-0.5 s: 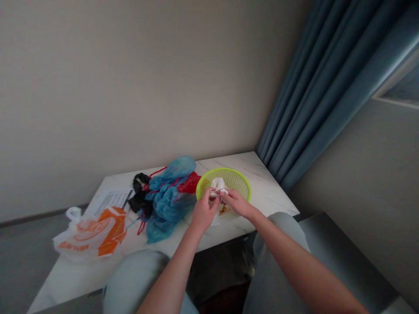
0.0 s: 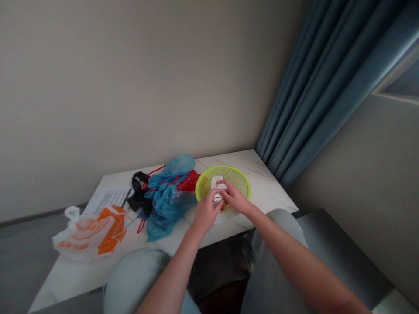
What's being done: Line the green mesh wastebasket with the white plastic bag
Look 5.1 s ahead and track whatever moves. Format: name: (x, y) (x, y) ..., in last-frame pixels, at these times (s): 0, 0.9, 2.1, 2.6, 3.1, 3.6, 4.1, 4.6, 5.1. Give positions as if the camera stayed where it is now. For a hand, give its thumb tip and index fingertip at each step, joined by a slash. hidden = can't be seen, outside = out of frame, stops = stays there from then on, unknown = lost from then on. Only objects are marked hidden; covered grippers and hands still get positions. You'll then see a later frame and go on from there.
left hand: (222, 201)/(221, 193) (216, 194)/(220, 192) (193, 185)/(195, 184) (200, 188)/(199, 186) (202, 195)/(206, 192) (203, 189)/(206, 189) (207, 192)/(210, 203) (210, 190)/(216, 193) (217, 193)/(214, 194)
right hand: (218, 191)/(215, 186) (227, 189)/(221, 196) (237, 179)/(238, 186) (235, 179)/(236, 184) (238, 181)/(240, 173) (232, 178)/(232, 176) (232, 178)/(233, 172) (224, 187)/(227, 187) (220, 197)/(217, 198)

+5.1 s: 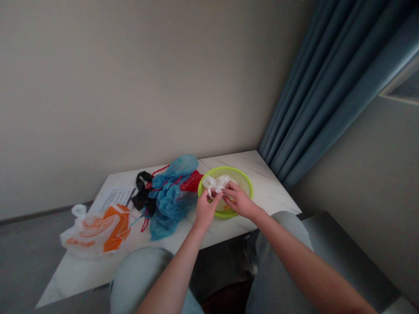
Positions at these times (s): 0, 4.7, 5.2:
white plastic bag with orange print: (219, 187) hidden (154, 284)

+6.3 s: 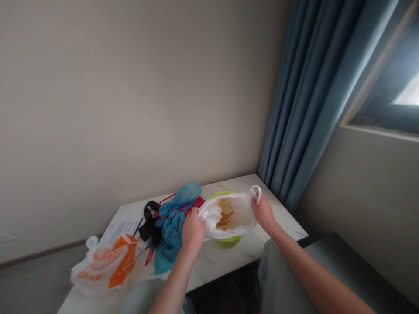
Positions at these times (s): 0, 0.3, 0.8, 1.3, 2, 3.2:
left hand: (199, 219)/(200, 212) (201, 215)/(203, 213) (208, 208)/(206, 209) (202, 213)/(207, 207) (201, 201)/(203, 202) (199, 209)/(204, 207)
right hand: (254, 199)/(253, 195) (251, 200)/(250, 199) (249, 195)/(254, 178) (244, 194)/(240, 191) (239, 189)/(240, 194) (246, 196)/(248, 196)

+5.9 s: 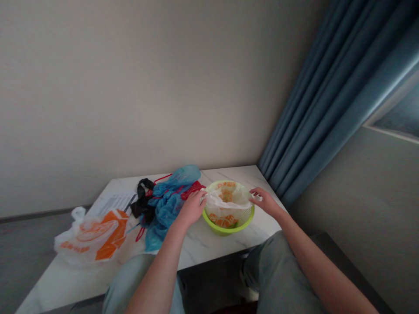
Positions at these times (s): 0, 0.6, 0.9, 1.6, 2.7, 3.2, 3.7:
white plastic bag with orange print: (227, 203) (236, 210) (236, 208) (236, 209) (233, 206) (235, 207) (237, 205)
left hand: (205, 199)/(208, 194) (208, 224)/(207, 203) (208, 220)/(206, 207) (212, 226)/(211, 228) unknown
right hand: (249, 199)/(249, 195) (249, 221)/(250, 215) (250, 220)/(251, 219) (251, 226)/(247, 227) (252, 220)/(249, 221) (253, 220)/(250, 223) (266, 197)/(263, 198)

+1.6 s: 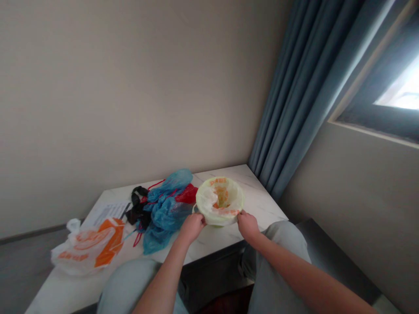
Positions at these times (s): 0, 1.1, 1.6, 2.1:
right hand: (241, 219)/(238, 220) (242, 213)/(240, 215) (243, 213)/(241, 216) (254, 192)/(252, 193)

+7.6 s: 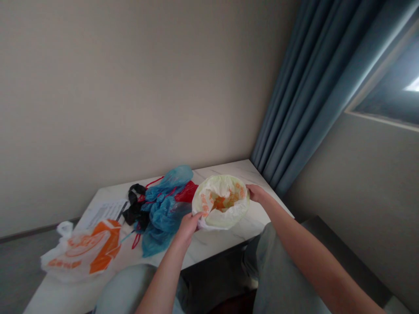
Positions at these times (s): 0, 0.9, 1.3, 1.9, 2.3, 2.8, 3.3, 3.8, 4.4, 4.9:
white plastic bag with orange print: (221, 201) (218, 201) (216, 202) (218, 206) (217, 209) (216, 205) (213, 204) (212, 203) (210, 205) (213, 198)
left hand: (205, 212)/(204, 213) (194, 203)/(191, 202) (205, 214)/(203, 215) (204, 217)/(204, 224) (203, 218)/(201, 225) (190, 205)/(186, 203) (190, 206)/(177, 196) (189, 211)/(184, 215) (174, 199)/(177, 204) (169, 204)/(168, 203)
right hand: (241, 187)/(240, 187) (246, 188)/(245, 187) (235, 185)/(232, 186) (235, 189)/(233, 188) (235, 185)/(238, 188) (237, 182)/(241, 192) (233, 179)/(232, 185) (233, 185)/(234, 183) (230, 194)/(232, 188) (251, 182)/(255, 186)

